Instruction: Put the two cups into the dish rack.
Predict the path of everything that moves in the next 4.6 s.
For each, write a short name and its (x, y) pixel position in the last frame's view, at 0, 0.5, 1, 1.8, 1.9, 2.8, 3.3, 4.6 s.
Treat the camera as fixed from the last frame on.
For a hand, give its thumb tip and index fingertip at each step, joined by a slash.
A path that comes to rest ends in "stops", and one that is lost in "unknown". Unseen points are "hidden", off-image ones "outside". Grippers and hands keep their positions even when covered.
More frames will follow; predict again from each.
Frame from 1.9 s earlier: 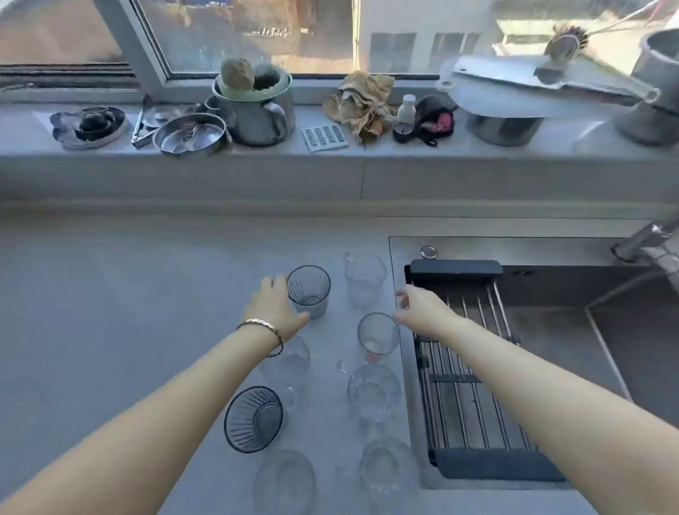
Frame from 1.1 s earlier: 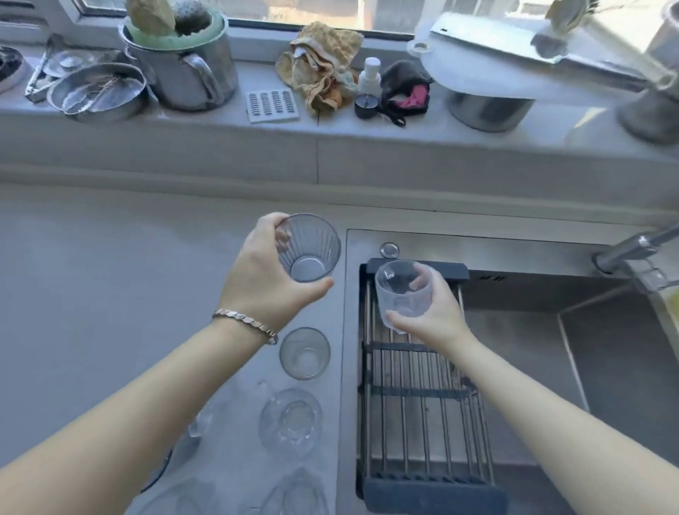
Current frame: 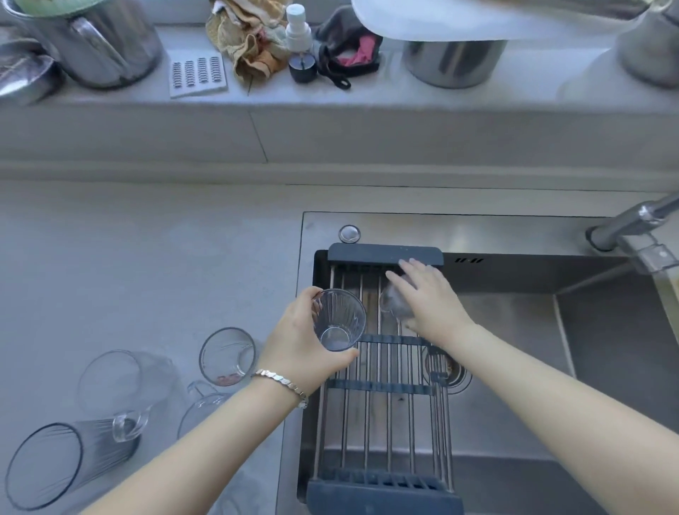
small ribbed gray glass: (338, 320) (409, 310) (355, 290) stops
clear glass with red print: (228, 357) (228, 357) (228, 357) (228, 357) (228, 357) (391, 374) (408, 342) (415, 342)
medium frosted glass mug: (125, 388) (125, 388) (125, 388) (125, 388) (125, 388) (242, 359) (306, 380) (359, 334)
left hand: (357, 345)/(327, 285) (357, 354)/(353, 294) (332, 341)/(330, 316) (282, 350)/(292, 341) (207, 348)/(215, 323) (256, 386)/(235, 307) (323, 404)/(310, 326) (213, 381)/(223, 364)
right hand: (402, 321)/(388, 270) (400, 350)/(413, 297) (357, 307)/(363, 267) (358, 335)/(351, 299) (318, 369)/(315, 317) (384, 380)/(409, 349) (391, 353)/(409, 323) (341, 324)/(377, 334)

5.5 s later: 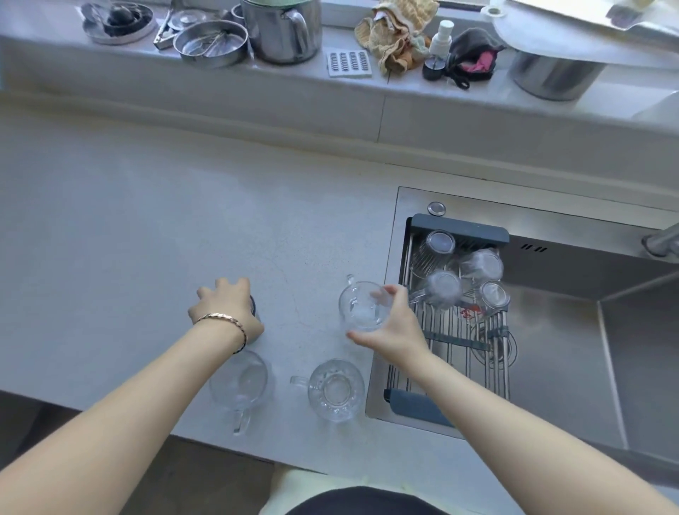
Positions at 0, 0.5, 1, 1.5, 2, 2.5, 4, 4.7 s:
clear faceted glass mug: (364, 307) (499, 341) (481, 325) (481, 333) stops
tall ribbed gray glass: (240, 309) (393, 302) (418, 316) (424, 315) (450, 319) (427, 318) stops
large frosted glass mug: (241, 382) (241, 382) (241, 382) (241, 382) (241, 382) (241, 382) (419, 364) (409, 355)
wide clear faceted glass mug: (335, 390) (335, 390) (335, 390) (335, 390) (335, 390) (335, 390) (508, 380) (469, 373)
left hand: (250, 319)/(242, 296) (401, 316)/(395, 275) (427, 331)/(423, 290) (438, 326)/(430, 281) (411, 300)/(403, 294) (358, 304)/(360, 303) (409, 375)/(402, 324) (407, 372)/(399, 319)
right hand: (347, 333)/(377, 288) (487, 336)/(482, 324) (461, 328)/(491, 309) (453, 343)/(467, 296) (451, 341)/(460, 302) (422, 332)/(433, 297) (498, 398)/(512, 354) (449, 386)/(466, 346)

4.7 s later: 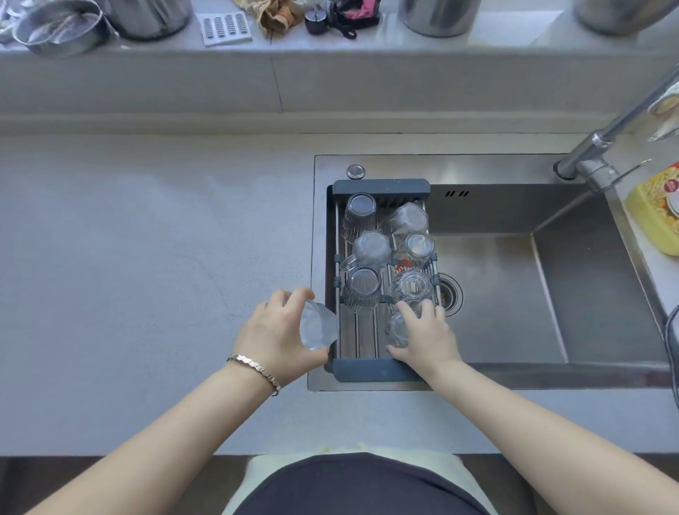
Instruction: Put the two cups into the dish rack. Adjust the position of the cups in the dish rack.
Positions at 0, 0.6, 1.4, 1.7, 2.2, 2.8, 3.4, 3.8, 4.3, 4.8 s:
small frosted glass mug: (407, 221) (407, 221) (407, 221) (407, 221) (407, 221) (402, 218) (403, 211) (393, 215) (390, 210) (404, 213)
large frosted glass mug: (316, 325) (352, 324) (362, 327) stops
left hand: (327, 341)/(314, 291) (355, 333)/(338, 288) (312, 324)/(318, 314) (315, 319)/(322, 309) (338, 262)/(341, 247) (368, 215)/(368, 192) (363, 217)/(365, 193) (364, 216)/(366, 191) (369, 215)/(355, 187) (377, 211)/(364, 183)
right hand: (387, 343)/(399, 302) (375, 317)/(382, 280) (381, 319)/(347, 318) (373, 341)/(343, 321) (398, 254)/(391, 246) (398, 234)/(392, 208) (431, 224)/(396, 215) (400, 218)/(378, 218) (382, 224)/(398, 194) (397, 225)/(419, 203)

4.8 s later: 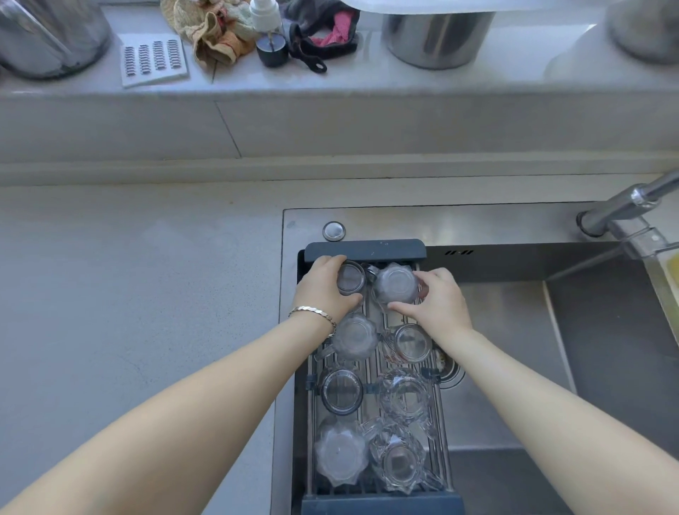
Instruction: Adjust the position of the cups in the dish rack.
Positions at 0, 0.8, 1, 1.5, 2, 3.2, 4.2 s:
clear glass with red print: (410, 344) (409, 341) (410, 335) (409, 339) (408, 331) (398, 327) (398, 329)
medium frosted glass mug: (354, 337) (357, 335) (359, 331) (372, 340) (342, 334) (350, 331) (350, 332)
left hand: (359, 290)/(343, 250) (373, 363)/(345, 314) (371, 350)/(343, 316) (362, 359)/(367, 308) (318, 337)/(342, 303) (349, 356)/(339, 305) (343, 408)/(340, 356)
right hand: (386, 304)/(413, 270) (392, 355)/(403, 314) (390, 348)/(410, 311) (393, 353)/(408, 315) (392, 345)/(409, 305) (395, 348)/(391, 299) (380, 416)/(389, 359)

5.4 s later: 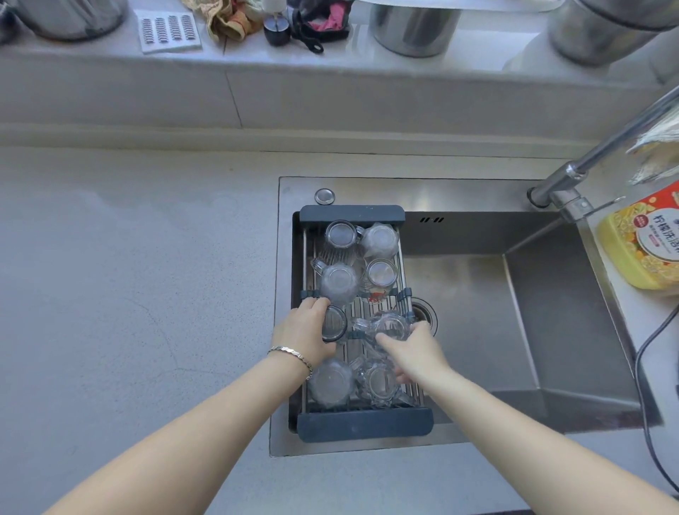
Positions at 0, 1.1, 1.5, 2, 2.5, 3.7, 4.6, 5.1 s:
large frosted glass mug: (331, 382) (331, 382) (338, 385) (343, 377) (330, 384) (331, 387) (341, 382) (333, 377)
wide clear faceted glass mug: (379, 380) (379, 380) (375, 381) (391, 372) (398, 387) (394, 387) (401, 388) (401, 388)
left hand: (334, 337)/(328, 300) (349, 341)/(330, 289) (327, 400)/(343, 351) (346, 400)/(337, 360) (348, 396)/(313, 368) (352, 394)/(312, 375) (300, 427)/(304, 398) (293, 391)/(308, 363)
right hand: (378, 334)/(410, 327) (383, 332)/(400, 302) (356, 398)/(381, 350) (378, 386)/(398, 341) (411, 386)/(387, 389) (380, 402)/(383, 335) (342, 410)/(349, 358) (334, 403)/(346, 358)

